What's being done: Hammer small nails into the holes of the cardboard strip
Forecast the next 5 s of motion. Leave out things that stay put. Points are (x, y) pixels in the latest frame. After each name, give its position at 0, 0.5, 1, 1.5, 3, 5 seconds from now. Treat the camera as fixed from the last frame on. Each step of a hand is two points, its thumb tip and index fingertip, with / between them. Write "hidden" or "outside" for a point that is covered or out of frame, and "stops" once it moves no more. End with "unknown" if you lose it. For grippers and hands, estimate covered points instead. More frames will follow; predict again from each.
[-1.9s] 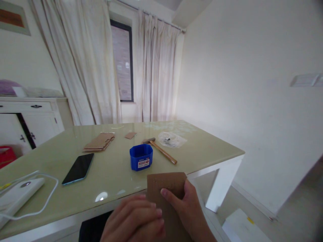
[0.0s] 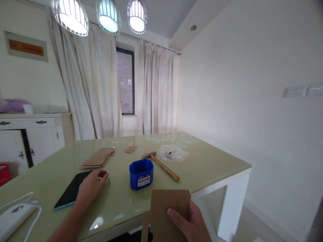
perforated cardboard strip: (168, 222) (153, 228) (145, 241) outside outside outside
left hand: (107, 173)/(107, 175) (137, 203)/(147, 200) unknown
right hand: (171, 207)/(172, 200) (157, 199)/(156, 189) (149, 207)/(150, 195) (147, 212)/(147, 200) (157, 213)/(158, 210) (150, 241)/(150, 229)

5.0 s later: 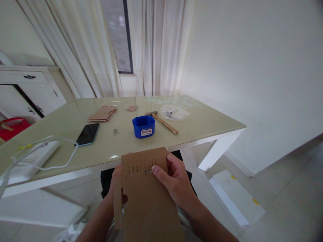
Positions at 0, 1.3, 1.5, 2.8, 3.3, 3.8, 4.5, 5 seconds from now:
perforated cardboard strip: (147, 198) (150, 187) (153, 187) (139, 201) (138, 203) (142, 200) (144, 201) (153, 170)
small steel nail: hidden hidden hidden (152, 168) (151, 171) (153, 173) (151, 176) hidden
left hand: (138, 166)/(141, 171) (128, 149)/(132, 150) (116, 127)/(116, 129) unknown
right hand: (153, 166)/(153, 160) (156, 160)/(157, 159) (158, 160)/(158, 159) (154, 167)/(152, 161) (155, 169)/(155, 172) (156, 168)/(161, 175) (152, 172)/(158, 183) (164, 146)/(165, 154)

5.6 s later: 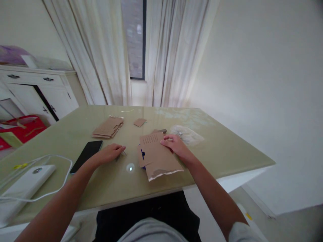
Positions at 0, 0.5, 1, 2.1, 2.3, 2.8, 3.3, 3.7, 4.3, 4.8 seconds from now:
small steel nail: hidden hidden hidden hidden hidden hidden hidden hidden (129, 145) (134, 139)
left hand: (128, 147)/(120, 155) (128, 148)/(121, 156) (127, 148)/(123, 152) (126, 145)/(124, 147) (127, 150)/(124, 155) (131, 150)/(128, 156) (130, 152)/(132, 153) (130, 151)/(131, 153) (126, 145)/(125, 147) (135, 139)/(138, 140)
right hand: (160, 142)/(162, 141) (159, 140)/(162, 138) (158, 140)/(161, 140) (168, 145)/(169, 141) (168, 146)/(168, 143) (167, 148)/(167, 144) (167, 149)/(167, 144) (167, 149)/(167, 143) (167, 148)/(167, 143) (169, 141)/(168, 142)

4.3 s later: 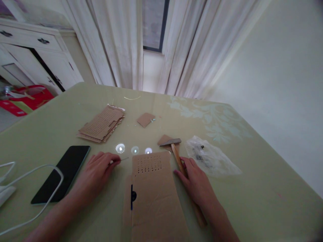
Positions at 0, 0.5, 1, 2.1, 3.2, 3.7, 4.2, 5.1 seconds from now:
wooden-handled hammer: (182, 169) (185, 171) (187, 172) (163, 177) (162, 178) hidden hidden hidden
small steel nail: (125, 159) (126, 168) (135, 170) (137, 171) (136, 172) (137, 172) hidden hidden
left hand: (118, 162)/(119, 160) (129, 168)/(133, 170) (135, 170)/(137, 171) (136, 171)/(138, 172) (135, 171)/(138, 172) (136, 172)/(140, 174) (137, 172)/(140, 174) (144, 182)/(144, 159)
right hand: (178, 169)/(178, 159) (183, 164)/(181, 161) (193, 151)/(187, 155) (178, 163)/(183, 173) (172, 169)/(177, 176) (173, 174)/(180, 180) (171, 180)/(177, 184) (170, 179)/(176, 184)

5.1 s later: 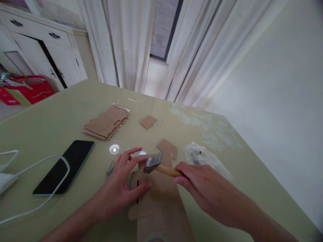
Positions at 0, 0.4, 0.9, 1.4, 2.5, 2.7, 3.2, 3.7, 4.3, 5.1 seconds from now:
wooden-handled hammer: (177, 173) (174, 172) (172, 175) (178, 160) (178, 164) (180, 165) (181, 169) (181, 169) (181, 169) (185, 167)
small steel nail: hidden hidden hidden hidden (124, 155) (132, 153) (143, 167) (142, 168) (143, 168) (147, 170)
left hand: (147, 181)/(148, 158) (146, 182)/(148, 158) (144, 182)/(146, 158) (118, 155)/(107, 165) (128, 157)/(124, 162) (133, 156)/(132, 150) (142, 167)/(142, 170) (142, 168)/(143, 170) (142, 168)/(145, 171) (144, 171)/(146, 173)
right hand: (175, 177)/(178, 182) (171, 177)/(175, 181) (170, 178)/(173, 182) (175, 162)/(177, 168) (174, 166)/(176, 170) (176, 167)/(179, 172) (175, 172)/(178, 176) (176, 171)/(178, 176) (175, 172)/(178, 176) (181, 169)/(179, 173)

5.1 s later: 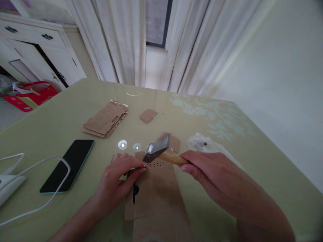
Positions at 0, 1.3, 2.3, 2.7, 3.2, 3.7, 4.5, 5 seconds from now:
wooden-handled hammer: (184, 162) (180, 169) (182, 163) (183, 165) stops
small steel nail: hidden hidden (107, 175) (105, 167) (107, 166) (143, 156) (146, 162) (147, 163)
left hand: (142, 167)/(144, 169) (144, 175)/(146, 160) (105, 165)/(102, 159) (101, 171)/(103, 165) (100, 170)/(103, 172) (141, 155)/(141, 153) (144, 162)/(147, 163) (144, 163)/(148, 165)
right hand: (179, 165)/(179, 169) (175, 173)/(177, 176) (177, 164)/(179, 169) (178, 165)/(179, 168) (179, 167)/(180, 169) (177, 168)/(182, 169) stops

